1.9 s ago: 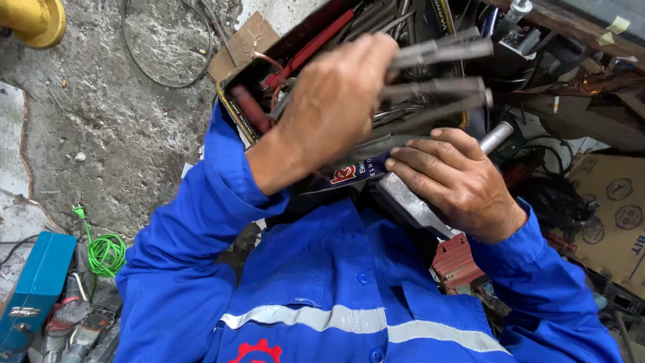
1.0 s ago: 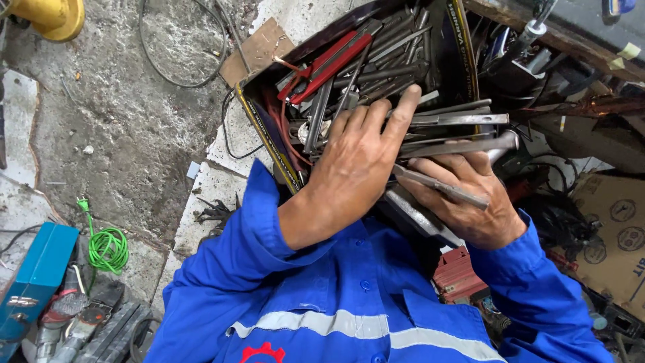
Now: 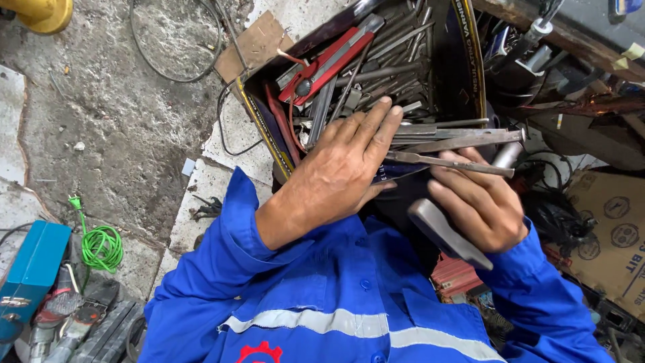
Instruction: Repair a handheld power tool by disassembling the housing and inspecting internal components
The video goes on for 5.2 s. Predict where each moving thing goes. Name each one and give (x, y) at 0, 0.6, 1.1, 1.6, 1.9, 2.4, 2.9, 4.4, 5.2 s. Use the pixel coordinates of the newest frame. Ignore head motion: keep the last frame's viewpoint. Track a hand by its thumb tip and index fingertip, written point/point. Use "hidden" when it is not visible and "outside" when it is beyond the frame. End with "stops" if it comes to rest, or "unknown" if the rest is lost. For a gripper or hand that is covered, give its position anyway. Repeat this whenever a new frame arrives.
open tin box of tools: (363, 93) (362, 87) (361, 80) (362, 96) stops
steel hammer: (450, 232) (398, 202) (388, 184) (373, 178) (374, 180) (372, 180) (368, 167) (374, 171) (368, 172)
bunch of metal files and chisels: (451, 141) (466, 135) (467, 132) (450, 135) (451, 137) (460, 137) (459, 141) (468, 145) (455, 144)
red utility knife: (333, 61) (333, 61) (333, 61) (347, 53) (351, 76) (369, 124) (358, 136) (365, 140) (353, 142)
left hand: (394, 186)/(398, 110) (368, 185)/(383, 116) (357, 181)/(387, 119) (359, 103)/(337, 47) (337, 100)/(345, 59) (340, 154)/(368, 104) (339, 121)/(363, 74) (372, 109)/(361, 80) (351, 101)/(349, 86)
right hand: (438, 207)/(430, 184) (405, 167)/(384, 133) (376, 173)/(385, 132) (380, 145)/(383, 142) (381, 146)/(383, 140) (377, 147)/(387, 141) (376, 156)/(373, 119) (387, 157)/(377, 121) (380, 162)/(371, 128)

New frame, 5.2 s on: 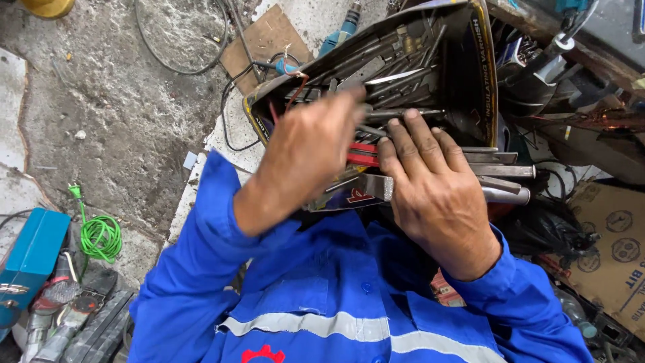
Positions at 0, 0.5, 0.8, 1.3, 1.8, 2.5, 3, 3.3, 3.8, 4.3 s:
steel hammer: (377, 187) (377, 189) (377, 190) (377, 190) (377, 185) (377, 191) (378, 191) (379, 194) (385, 195) (387, 202)
red utility knife: (363, 154) (362, 155) (361, 155) (365, 158) (368, 163) (368, 168) (364, 165) (356, 163) (361, 167) (378, 177)
left hand: (363, 114)/(362, 97) (347, 89)/(353, 92) (366, 96)/(376, 89) (361, 122)/(371, 104) (367, 145)/(373, 115) (370, 143)/(347, 92) (362, 136)/(357, 122) (315, 133)/(343, 108) (331, 137)/(367, 116) (375, 165)/(389, 128)
right hand: (390, 178)/(382, 142) (393, 182)/(384, 144) (392, 182)/(383, 145) (392, 180)/(383, 146) (397, 175)/(379, 130) (397, 186)/(379, 136) (396, 184)/(381, 138) (397, 179)/(380, 138) (404, 183)/(387, 139) (403, 184)/(383, 147)

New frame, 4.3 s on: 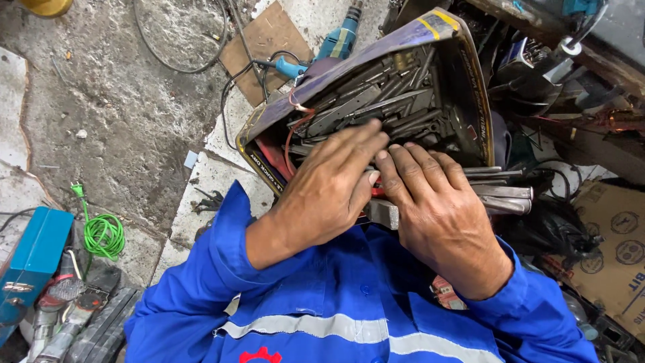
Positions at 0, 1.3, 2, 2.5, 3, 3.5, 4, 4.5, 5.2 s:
open tin box of tools: (378, 119) (373, 127) (373, 133) (377, 131) (388, 136) (384, 139) (385, 141) (384, 138) (380, 138)
red utility knife: (375, 187) (353, 183) (353, 184) (363, 186) (366, 187) (366, 187) (364, 188) (363, 189) (358, 189)
left hand: (371, 175)/(385, 137) (336, 111)/(352, 108) (352, 99)/(352, 110) (354, 104)/(358, 113) (349, 97)/(351, 110) (351, 89)/(357, 103) (351, 88)/(354, 102) (345, 98)/(357, 104) (345, 100)/(351, 115)
right hand: (400, 194)/(380, 156) (399, 199)/(378, 156) (396, 200)/(383, 156) (398, 197)/(388, 157) (400, 197)/(392, 159) (400, 199)/(391, 160) (400, 201)/(394, 162) (400, 203)/(390, 162) (399, 201)/(388, 161)

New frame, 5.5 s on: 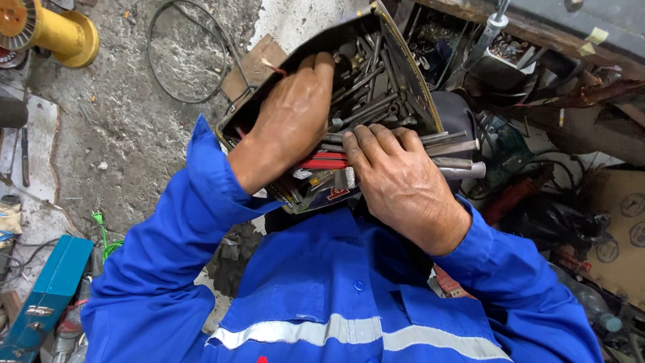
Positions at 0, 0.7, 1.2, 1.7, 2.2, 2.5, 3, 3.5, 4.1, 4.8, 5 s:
steel hammer: (345, 177) (348, 176) (348, 175) (349, 175) (348, 175) (349, 176) (350, 189) (360, 170) (372, 160) stops
bunch of metal files and chisels: (425, 148) (424, 147) (424, 147) (424, 146) (424, 145) (425, 147) (423, 145) (389, 140) stops
thin metal pin punch: hidden (346, 78) (346, 71) (345, 71) (344, 73) (347, 74) (339, 70) (350, 89) (371, 75) (367, 82) (367, 85)
thin dark metal rod: hidden (332, 52) (329, 47) (330, 52) (329, 53) (328, 55) (322, 65) (328, 85) (323, 90) (293, 82) (288, 81)
left hand: (312, 95)/(326, 64) (350, 72)/(352, 54) (351, 67)/(348, 51) (348, 68)/(349, 53) (350, 71)/(345, 57) (353, 71)/(346, 51) (342, 68)/(336, 45) (351, 94)/(342, 78) (325, 82)/(330, 56) (297, 74)/(293, 56) (307, 86)/(301, 68)
right hand: (361, 171)/(347, 133) (361, 170)/(346, 133) (359, 170)/(346, 131) (360, 169)/(345, 132) (360, 170)/(345, 132) (360, 170)/(345, 132) (368, 177)/(341, 149) (363, 158)/(347, 124) (372, 152)/(367, 107) (375, 148)/(361, 114) (377, 150)/(362, 116)

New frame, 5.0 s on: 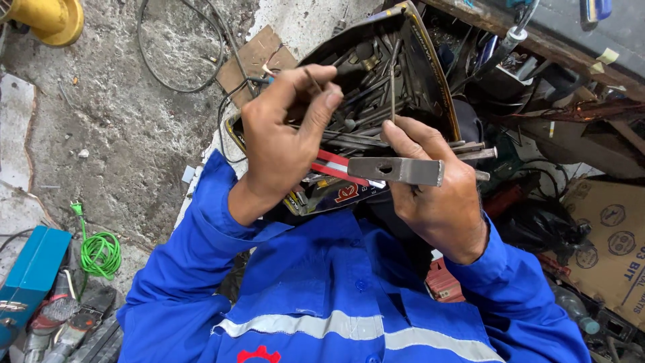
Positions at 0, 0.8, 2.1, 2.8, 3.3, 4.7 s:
steel hammer: (396, 170) (396, 172) (576, 168) (546, 173) (576, 178) (557, 200)
thin metal pin punch: (393, 93) (387, 99) (539, 93) (513, 107) (526, 140) (466, 147)
left hand: (335, 91)/(330, 72) (335, 67)/(314, 70) (173, 35)/(261, 25) (308, 193)/(285, 178) (314, 180)/(296, 167) (227, 130)/(190, 121)
right hand: (397, 158)/(386, 124) (400, 157)/(384, 131) (524, 152)/(536, 134) (517, 161)/(513, 165) (526, 148)/(523, 153) (504, 165)/(507, 146)

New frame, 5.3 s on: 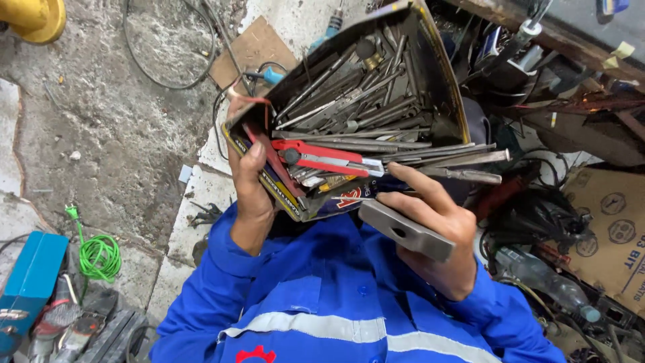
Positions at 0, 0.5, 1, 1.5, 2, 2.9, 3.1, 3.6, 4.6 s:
open tin box of tools: (348, 116) (323, 116) (128, 146) (172, 162) (232, 173) (260, 162) (260, 162) (260, 162) hidden
steel hammer: (406, 230) (381, 224) (428, 170) (444, 151) (523, 153) outside outside outside outside
thin metal pin punch: (349, 200) (331, 189) (334, 128) (366, 123) (438, 95) (591, 0) outside outside outside
left hand: (260, 150)/(250, 99) (241, 166)/(246, 139) (113, 166)/(109, 137) (171, 192)/(166, 185) (221, 200)/(222, 199) (211, 194)/(196, 211) (185, 42)/(142, 32) unknown
right hand: (388, 227)/(380, 198) (371, 240)/(359, 190) (378, 136)/(373, 124) (396, 122)/(399, 127) (472, 123)/(478, 110) (618, 25)/(630, 24) (625, 9)/(642, 11) (602, 0)/(619, 9) outside

